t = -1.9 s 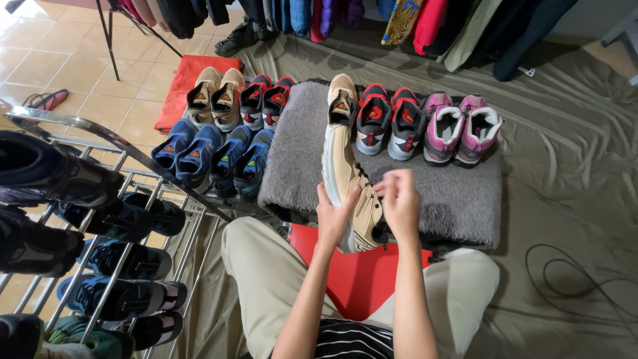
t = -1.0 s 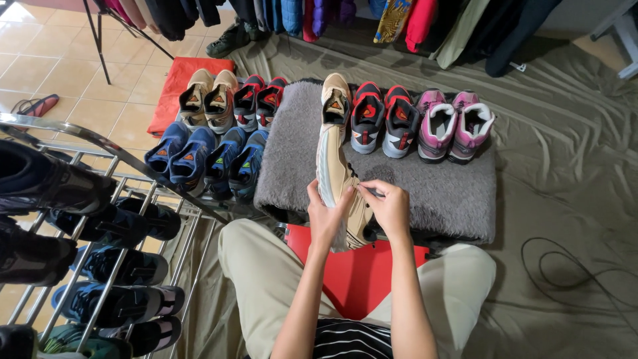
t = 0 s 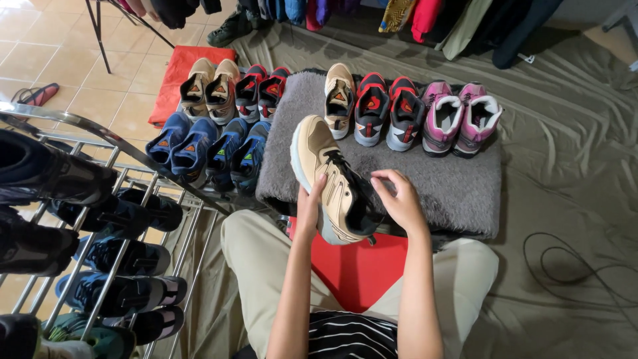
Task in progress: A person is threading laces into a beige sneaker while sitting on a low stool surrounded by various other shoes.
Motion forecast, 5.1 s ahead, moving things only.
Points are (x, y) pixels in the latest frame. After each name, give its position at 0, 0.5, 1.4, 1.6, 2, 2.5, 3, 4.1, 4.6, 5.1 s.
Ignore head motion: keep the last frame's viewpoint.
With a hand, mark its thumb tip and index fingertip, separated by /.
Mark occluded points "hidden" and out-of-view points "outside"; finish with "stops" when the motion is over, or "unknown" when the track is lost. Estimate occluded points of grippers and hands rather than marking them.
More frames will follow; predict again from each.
beige sneaker: (331, 182) (340, 185) (359, 190) (360, 189) (366, 189) (372, 186) (371, 188) (384, 187) (373, 187) (372, 188)
black shoelace: (340, 165) (348, 167) (352, 178) stops
left hand: (324, 170)/(314, 168) (326, 177)/(327, 176) (354, 188)/(350, 181) (350, 185)/(346, 183) (341, 186)/(342, 174) (343, 179)/(347, 175) (359, 189)/(353, 189) (319, 179)/(317, 188) (352, 187)/(344, 192) (350, 186)/(343, 191)
right hand: (371, 182)/(371, 177) (377, 170)/(370, 172) (367, 176)/(384, 167) (367, 174)/(382, 165) (360, 171)/(378, 163) (369, 168)/(388, 162) (361, 177)/(384, 170) (375, 173)/(398, 168) (364, 174)/(386, 169) (363, 174)/(385, 169)

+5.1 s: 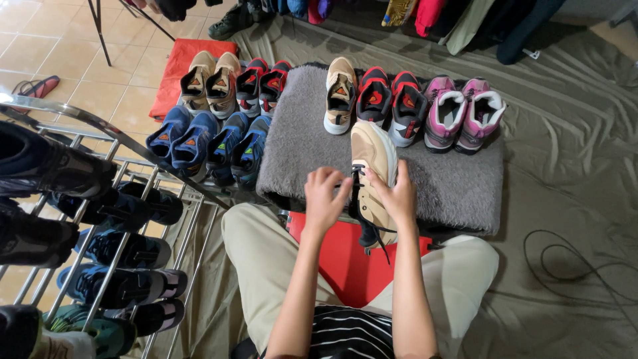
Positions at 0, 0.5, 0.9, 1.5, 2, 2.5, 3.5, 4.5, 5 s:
beige sneaker: (373, 183) (385, 180) (379, 182) (378, 181) (378, 180) (375, 181) (380, 177) (343, 176) (335, 185)
black shoelace: (356, 176) (351, 177) (361, 175) (355, 175) (353, 177) (359, 172) (363, 173) (347, 162) (349, 169)
left hand: (351, 181)/(344, 186) (321, 172)/(318, 178) (361, 186)/(354, 192) (338, 176)/(334, 181) (327, 171)/(324, 178) (363, 184)/(358, 189) (349, 187)/(346, 198) (338, 172)/(345, 176) (344, 182)/(332, 168)
right hand: (364, 170)/(386, 164) (379, 165)/(399, 163) (370, 170)/(393, 162) (370, 167)/(392, 160) (372, 167)/(392, 164) (369, 171)/(391, 168) (380, 164)/(401, 157) (362, 159)/(361, 152) (350, 175)/(346, 164)

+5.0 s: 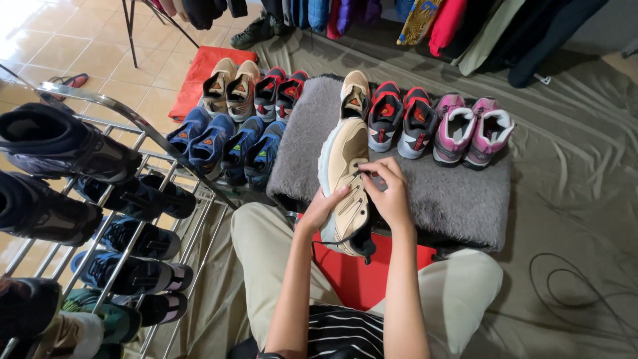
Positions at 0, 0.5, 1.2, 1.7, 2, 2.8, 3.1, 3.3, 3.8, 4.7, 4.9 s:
black shoelace: (361, 172) (375, 183) (375, 180) (371, 177) (371, 175) (373, 174) (373, 171) (375, 172) (372, 173) (374, 179) (375, 179)
left hand: (356, 183)/(345, 171) (371, 193)/(355, 180) (368, 193)/(345, 179) (365, 189)/(339, 179) (364, 185)/(339, 179) (370, 188)/(341, 177) (355, 180)/(330, 180) (360, 179)/(333, 178) (364, 183)/(339, 180) (367, 187)/(341, 181) (357, 180)/(333, 179)
right hand: (362, 177)/(359, 166) (368, 188)/(374, 193) (369, 183)/(371, 192) (374, 179)/(376, 184) (382, 173)/(382, 176) (376, 175)/(374, 173) (413, 175)/(413, 172) (393, 177)/(393, 164) (378, 173)/(378, 172) (374, 179)/(379, 183) (409, 172)/(404, 172)

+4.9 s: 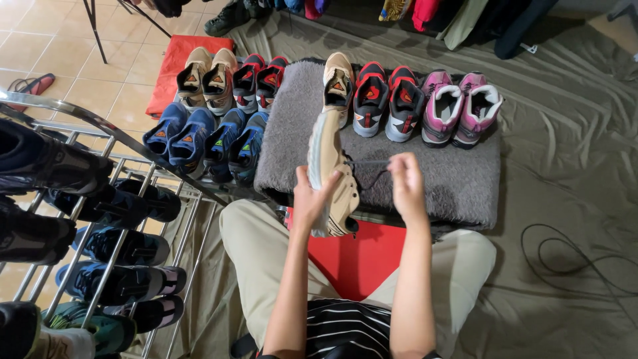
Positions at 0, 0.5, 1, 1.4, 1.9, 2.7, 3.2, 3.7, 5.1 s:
beige sneaker: (332, 174) (341, 175) (330, 173) (341, 176) (341, 173) (332, 177) (343, 183) (346, 188) (360, 193)
black shoelace: (363, 170) (357, 167) (351, 168) (359, 167) (359, 166) (347, 161) (357, 168) (354, 165) (361, 170)
left hand: (344, 173)/(319, 172) (352, 178)/(323, 173) (341, 174)/(313, 172) (353, 179)/(323, 173) (352, 175)/(324, 169) (330, 165)/(320, 170) (339, 172)/(341, 185) (333, 172)/(324, 161) (351, 180)/(348, 177)
right hand: (397, 160)/(393, 160) (357, 171)/(361, 170) (395, 158)/(388, 163) (358, 167)/(360, 169) (374, 161)/(373, 162) (368, 167)/(368, 161) (363, 172)/(366, 170) (366, 164)/(375, 174) (350, 169)/(372, 153)

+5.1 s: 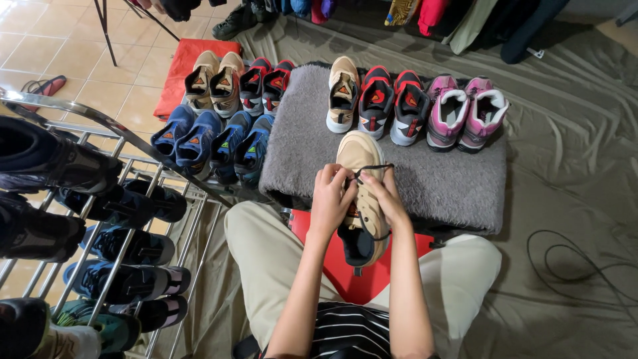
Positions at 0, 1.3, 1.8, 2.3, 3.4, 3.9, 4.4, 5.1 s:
beige sneaker: (363, 195) (379, 193) (383, 195) (374, 194) stops
left hand: (355, 182)/(351, 179) (366, 186)/(358, 186) (308, 169)/(315, 176) (363, 185)/(359, 187) (354, 181)/(350, 182) (360, 185)/(355, 183) (340, 177)/(337, 180) (363, 184)/(355, 190)
right hand: (354, 171)/(376, 155) (372, 171)/(400, 156) (377, 172)/(399, 155) (365, 171)/(391, 155) (370, 174)/(393, 156) (367, 173)/(393, 157) (369, 172)/(391, 155) (366, 173)/(387, 157)

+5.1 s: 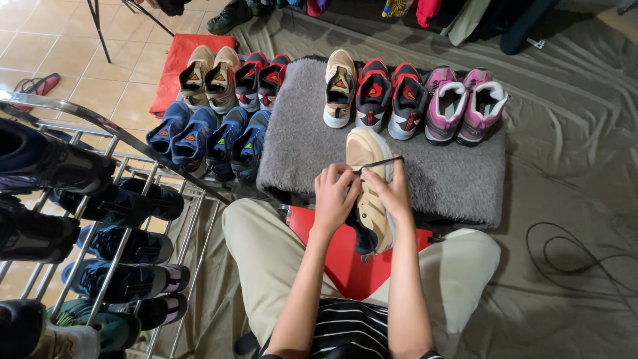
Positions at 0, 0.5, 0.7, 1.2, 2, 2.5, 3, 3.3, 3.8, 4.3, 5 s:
beige sneaker: (370, 189) (373, 191) (368, 191) (371, 192) (372, 191) (392, 185) (379, 186) (382, 183) (392, 179) (378, 182) (331, 168)
black shoelace: (363, 170) (364, 172) (361, 170) (362, 172) (365, 168) (382, 165) (371, 168) (372, 165) (382, 160) (380, 163) (348, 164)
left hand: (359, 180)/(352, 186) (341, 176)/(335, 175) (360, 183)/(352, 185) (341, 176)/(340, 179) (362, 182)/(356, 188) (350, 176)/(347, 192) (359, 184)/(354, 188) (356, 185)/(352, 187) (351, 200)/(349, 201) (370, 182)/(360, 178) (339, 178)/(311, 167)
right hand: (362, 169)/(383, 152) (366, 170)/(387, 152) (362, 172)/(381, 155) (364, 169)/(385, 152) (358, 168)/(387, 152) (387, 164)/(417, 153) (376, 164)/(397, 148) (377, 163)/(402, 152) (394, 153)/(427, 157) (389, 159)/(398, 150) (388, 160)/(372, 168)

